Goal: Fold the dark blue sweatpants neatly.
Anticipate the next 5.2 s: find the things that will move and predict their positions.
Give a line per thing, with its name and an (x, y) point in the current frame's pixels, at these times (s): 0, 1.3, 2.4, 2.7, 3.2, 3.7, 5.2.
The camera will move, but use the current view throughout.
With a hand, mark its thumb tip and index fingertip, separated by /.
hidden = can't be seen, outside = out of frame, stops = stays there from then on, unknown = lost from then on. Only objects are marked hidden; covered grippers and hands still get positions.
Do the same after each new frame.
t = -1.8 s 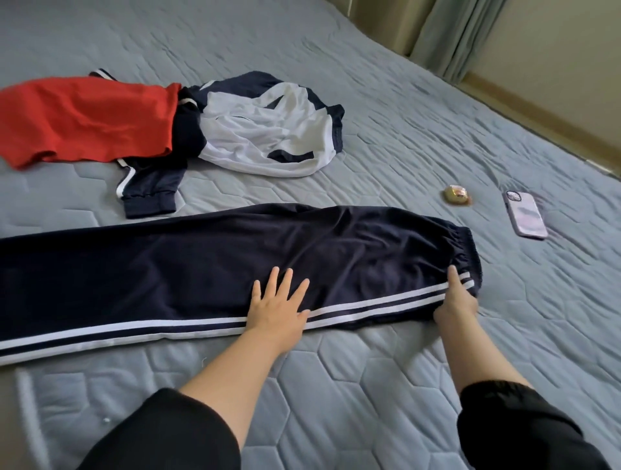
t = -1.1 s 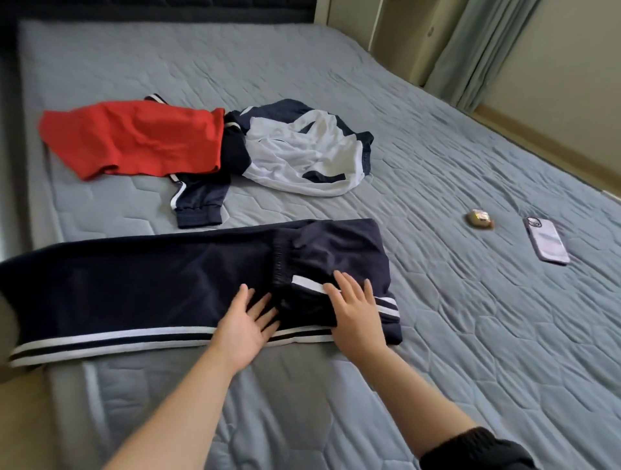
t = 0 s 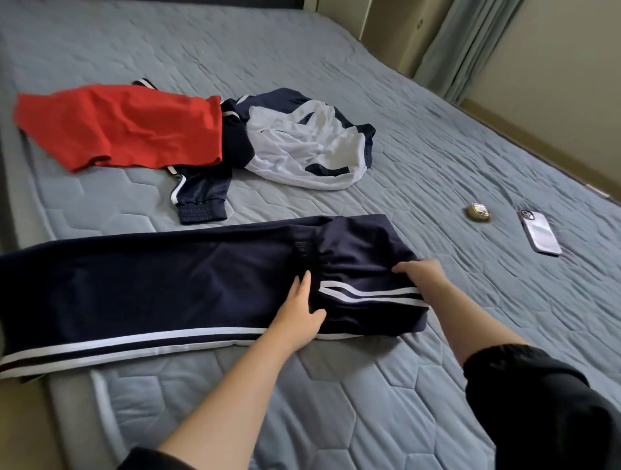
dark blue sweatpants with white stripes: (223, 289) (243, 285) (236, 287) (235, 287) (233, 284) (245, 285) (293, 287)
left hand: (322, 308)/(307, 268) (274, 311)/(274, 291) (252, 349)/(266, 335) (246, 342)/(263, 327) (261, 332)/(247, 318) (243, 346)/(259, 325) (308, 297)/(318, 292)
right hand: (389, 271)/(398, 273) (344, 276)/(351, 277) (373, 326)/(368, 318) (381, 310)/(385, 314) (357, 333)/(360, 302) (382, 336)/(376, 318) (364, 235)/(364, 235)

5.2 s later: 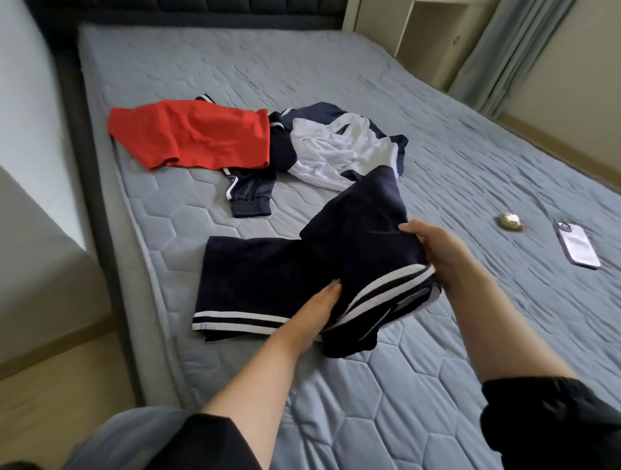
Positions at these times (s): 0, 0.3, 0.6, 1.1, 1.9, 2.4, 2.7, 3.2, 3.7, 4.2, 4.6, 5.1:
dark blue sweatpants with white stripes: (330, 271) (279, 284) (275, 282) (292, 277) (294, 275) (295, 280) (294, 279) (290, 271) (277, 270) (308, 275) (314, 316) (316, 336)
left hand: (343, 281)/(351, 280) (239, 258)/(259, 262) (245, 276)/(218, 281) (257, 290)/(231, 260) (282, 317)/(288, 317) (234, 334)/(233, 333) (217, 323)/(216, 329) (253, 292)/(254, 294) (227, 277)/(220, 258) (211, 251)/(246, 258) (253, 271)/(276, 303) (270, 294)/(241, 260)
right hand: (396, 228)/(396, 226) (272, 235)/(268, 226) (316, 267)/(326, 269) (352, 259)/(345, 267) (365, 315)/(369, 314) (364, 313)/(366, 316) (366, 322)/(358, 326) (353, 305)/(340, 266) (315, 285)/(316, 266) (345, 213)/(333, 216) (349, 271)/(345, 279) (340, 289)/(339, 282)

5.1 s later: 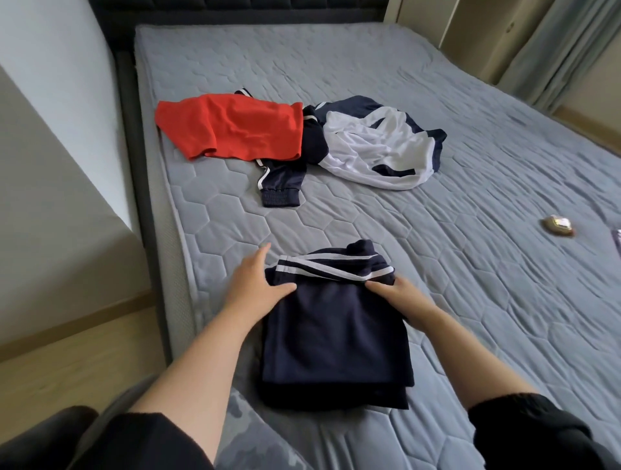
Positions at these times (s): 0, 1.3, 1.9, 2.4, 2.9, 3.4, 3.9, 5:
dark blue sweatpants with white stripes: (337, 328) (336, 335) (334, 337) (333, 338) (333, 337) (331, 334) (330, 334) (268, 262)
left hand: (294, 283)/(268, 248) (280, 271)/(278, 279) (285, 266)/(280, 271) (286, 263)/(284, 272) (278, 269)/(279, 280) (275, 269)/(276, 279) (272, 273)/(269, 285) (252, 242)/(250, 225)
right hand: (364, 284)/(363, 277) (381, 265)/(385, 274) (347, 277)/(350, 267) (339, 263)/(355, 279) (385, 281)/(382, 274) (390, 282)/(388, 279) (378, 280)/(378, 281) (311, 239)/(318, 239)

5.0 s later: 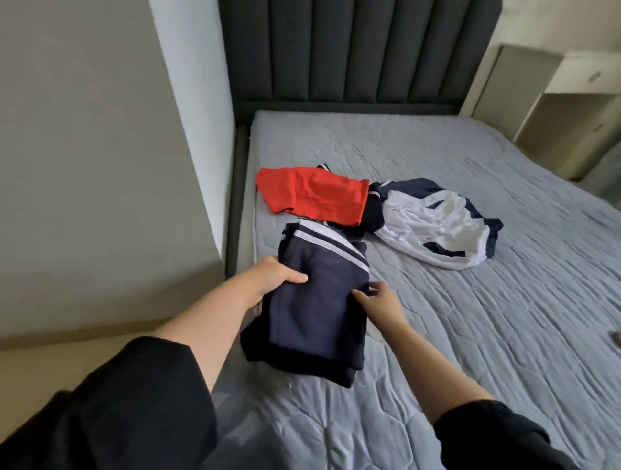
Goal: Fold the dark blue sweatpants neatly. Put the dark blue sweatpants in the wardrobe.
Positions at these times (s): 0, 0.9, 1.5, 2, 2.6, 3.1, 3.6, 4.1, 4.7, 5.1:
dark blue sweatpants with white stripes: (313, 302) outside hidden hidden hidden hidden hidden hidden hidden hidden
left hand: (305, 284)/(306, 271) outside unknown
right hand: (351, 292)/(358, 293) outside unknown

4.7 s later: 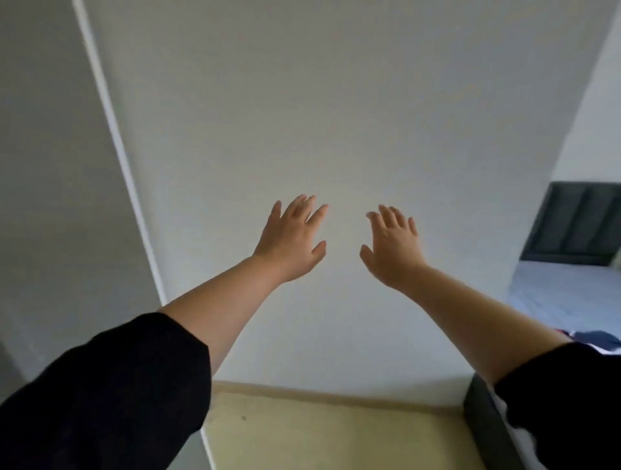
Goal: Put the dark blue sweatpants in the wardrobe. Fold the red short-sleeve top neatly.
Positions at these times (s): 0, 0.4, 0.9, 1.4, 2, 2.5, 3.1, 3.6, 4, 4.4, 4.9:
red short-sleeve top: hidden hidden (525, 336) (525, 336) (525, 336) (525, 336) (534, 341) (595, 321) outside outside outside
left hand: (325, 237)/(323, 200) (496, 267)/(499, 235) (614, 320)/(617, 296) (609, 321)/(602, 306) (547, 331)/(544, 322) (540, 367)/(537, 349) (540, 361)/(544, 364) (593, 298)/(601, 300) outside outside outside
right hand: (362, 242)/(371, 209) (534, 288)/(545, 261) outside outside (588, 348)/(596, 341) (564, 388)/(566, 368) (564, 377)/(563, 367) (601, 319)/(594, 306) outside outside outside

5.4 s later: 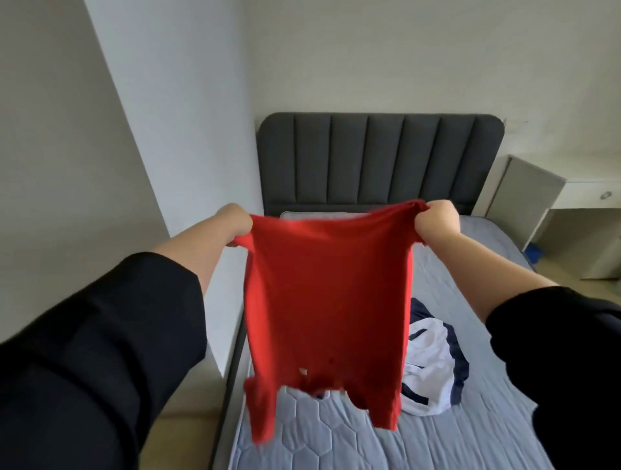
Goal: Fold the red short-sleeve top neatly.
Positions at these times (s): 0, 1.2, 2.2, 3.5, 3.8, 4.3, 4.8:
red short-sleeve top: (328, 305) (301, 343) (290, 311) (322, 312) (298, 332) (302, 318) (331, 327)
left hand: (239, 231)/(245, 237) (274, 273)/(295, 273) (275, 255)/(276, 262) (305, 230)/(316, 225) (319, 224)/(319, 224) (302, 237)/(308, 238) (315, 260)/(302, 248)
right hand: (427, 221)/(414, 225) (328, 294)/(307, 281) (356, 259)/(360, 256) (363, 238)/(361, 248) (341, 290)/(330, 289) (327, 255)/(318, 259) (338, 224)/(339, 236)

